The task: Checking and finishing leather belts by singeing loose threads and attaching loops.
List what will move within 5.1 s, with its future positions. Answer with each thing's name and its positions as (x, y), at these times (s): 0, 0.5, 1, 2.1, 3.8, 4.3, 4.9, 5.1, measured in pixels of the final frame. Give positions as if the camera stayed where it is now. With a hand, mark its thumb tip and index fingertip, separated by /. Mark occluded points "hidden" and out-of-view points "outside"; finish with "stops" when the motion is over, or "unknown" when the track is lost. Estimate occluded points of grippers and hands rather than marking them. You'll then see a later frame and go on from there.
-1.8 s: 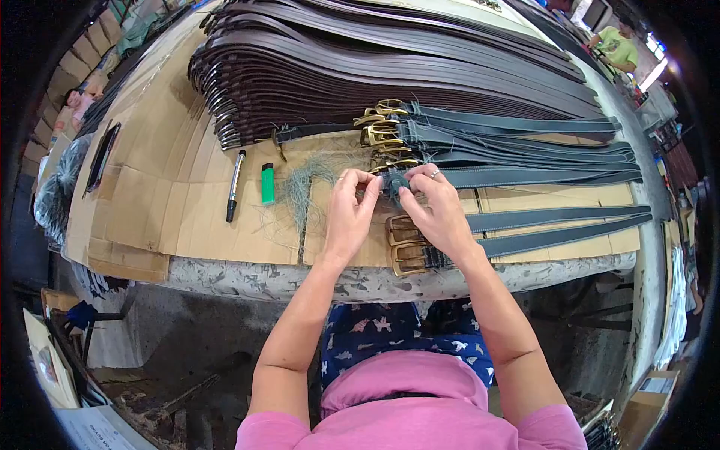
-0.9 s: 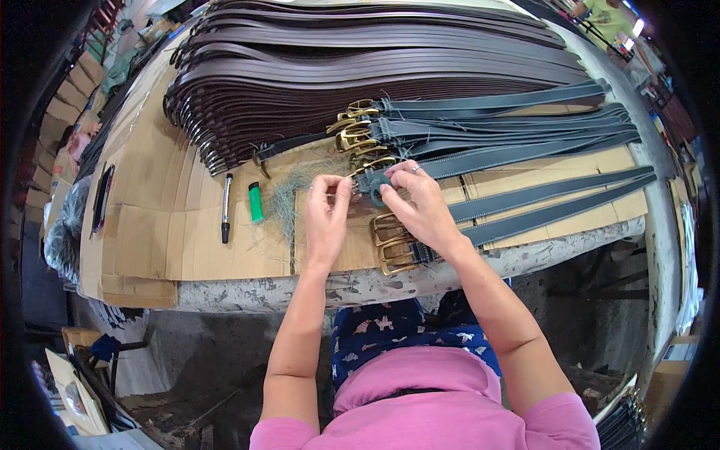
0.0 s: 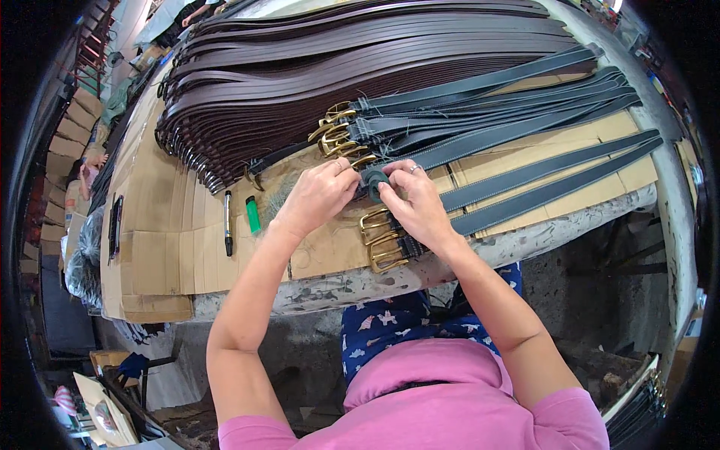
green spiral incense coil: (376, 183) (374, 182) (373, 181) (354, 173) (387, 126) (368, 157) (357, 168) (356, 171)
right hand: (384, 187)/(396, 194) (382, 189)/(393, 194) (382, 188)/(392, 192) (358, 169)/(374, 172) (393, 131)/(399, 141) (375, 157)/(383, 169) (362, 168)/(375, 175) (361, 172)/(376, 178)

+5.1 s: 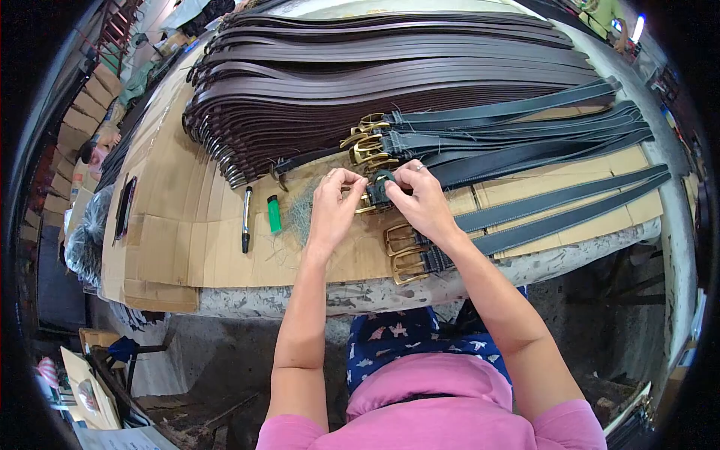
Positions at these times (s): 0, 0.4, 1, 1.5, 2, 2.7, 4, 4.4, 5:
green spiral incense coil: (384, 182) (386, 182) (405, 174) (398, 181) (397, 183) (386, 195) (401, 189) (395, 189) (505, 132)
dark teal belt with brass buckle: (503, 164) (503, 164) (503, 164) (503, 164) (503, 164) (503, 164) (503, 164) (503, 164) (474, 166)
left hand: (364, 181)/(358, 184) (358, 179)/(351, 175) (381, 178)/(376, 177) (378, 178)/(371, 181) (377, 180)/(371, 182) (367, 190)/(366, 194) (383, 191)/(379, 190) (377, 188)/(373, 185) (353, 223)/(349, 208)
right hand: (389, 184)/(402, 191) (393, 181)/(403, 187) (410, 175)/(418, 183) (403, 182)/(415, 188) (403, 183)/(414, 189) (397, 200)/(408, 202) (408, 196)/(419, 198) (406, 195)/(412, 195) (513, 137)/(504, 144)

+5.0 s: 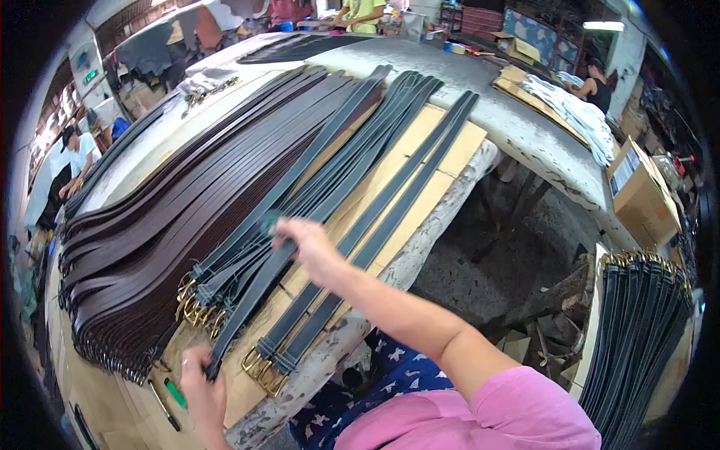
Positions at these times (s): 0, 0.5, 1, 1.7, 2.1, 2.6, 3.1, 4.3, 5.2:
green spiral incense coil: (271, 224) hidden hidden (455, 215) (480, 196) (468, 213) (469, 217) (463, 220) (485, 203)
dark teal belt with brass buckle: (279, 261) (335, 172) (396, 199) (368, 253) (354, 273) stops
left hand: (218, 373)/(206, 366) (210, 412)/(194, 397) (257, 386)/(237, 371) (293, 372)/(267, 349) (248, 365)/(239, 349) (245, 374)/(241, 357) (248, 388)/(242, 356) (246, 396)/(238, 382) (257, 392)/(245, 381)
right hand: (280, 222)/(277, 234) outside/(437, 1) (485, 19)/(482, 22) (459, 209)/(463, 207) (477, 188)/(476, 186) (467, 208)/(470, 204) (473, 201)/(475, 203) (456, 218)/(459, 214) (478, 204)/(475, 203)

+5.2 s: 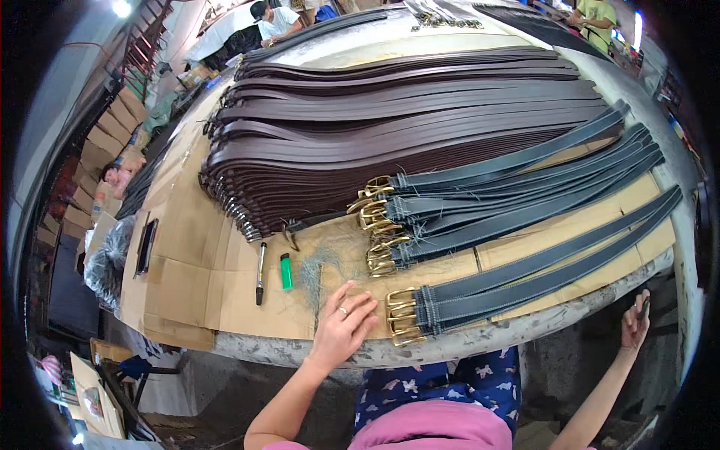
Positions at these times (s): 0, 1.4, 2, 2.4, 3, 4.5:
green spiral incense coil: (646, 306) hidden (619, 274) (566, 242) (563, 241) (424, 244)
left hand: (375, 321)/(374, 305) (383, 315)/(381, 298) (383, 283)/(377, 266) (394, 272)/(377, 261) (369, 256)/(367, 248) (407, 241)/(401, 243)
right hand: (642, 302)/(640, 299) (638, 301)/(641, 288) (620, 281)/(620, 272) (572, 246)/(567, 249) (566, 247)/(562, 250) (430, 247)/(443, 256)

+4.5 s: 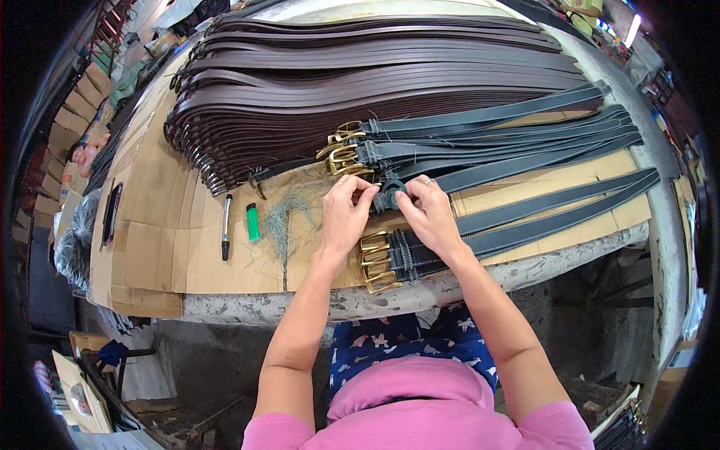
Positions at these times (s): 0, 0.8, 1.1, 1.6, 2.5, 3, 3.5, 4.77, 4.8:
green spiral incense coil: (394, 191) (393, 193) (395, 189) (389, 198) (382, 204) (395, 196) (403, 198) (395, 202) (395, 201)
left hand: (377, 188)/(370, 191) (377, 188)/(371, 190) (352, 181)/(346, 177) (366, 205)/(363, 203) (366, 201)/(360, 203) (358, 195)/(354, 188) (375, 207)/(378, 202) stops
right hand: (400, 195)/(414, 204) (398, 196)/(408, 197) (401, 194)/(411, 200) (399, 201)/(405, 203) (390, 212)/(400, 212) (402, 201)/(411, 206) (409, 200)/(417, 206) (402, 207)/(412, 213) (402, 206)/(411, 212)

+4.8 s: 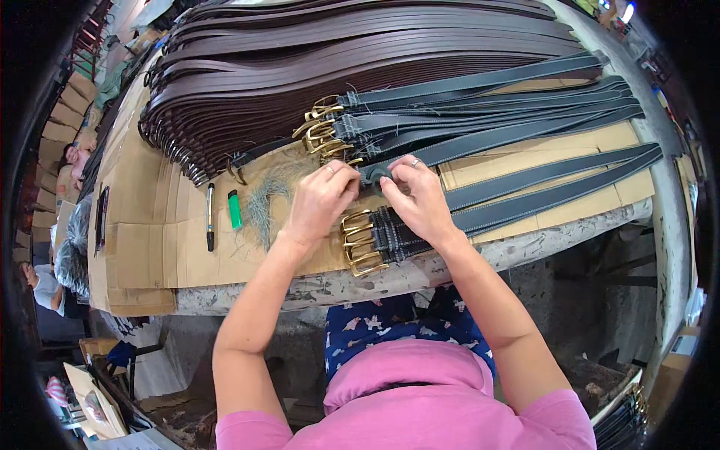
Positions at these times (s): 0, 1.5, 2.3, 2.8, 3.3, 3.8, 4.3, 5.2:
green spiral incense coil: (378, 177) (364, 167) (221, 227) (218, 312) (239, 328) (260, 339) (284, 327) (290, 312)
green lighter: hidden hidden (220, 213) (250, 190) (208, 247) (272, 325) (298, 314) (307, 301)
left hand: (353, 184)/(354, 176) (339, 167)/(336, 168) (224, 240)/(229, 234) (217, 321)/(223, 317) (238, 336)/(241, 333) (257, 347)/(260, 341) (277, 332)/(284, 332) (283, 316)/(289, 317)
right hand: (386, 182)/(397, 188) (370, 166)/(383, 173) (237, 217)/(242, 239) (248, 194)/(248, 178) (193, 247)/(195, 233) (270, 329)/(271, 328) (285, 298)/(302, 317) (298, 283)/(314, 300)

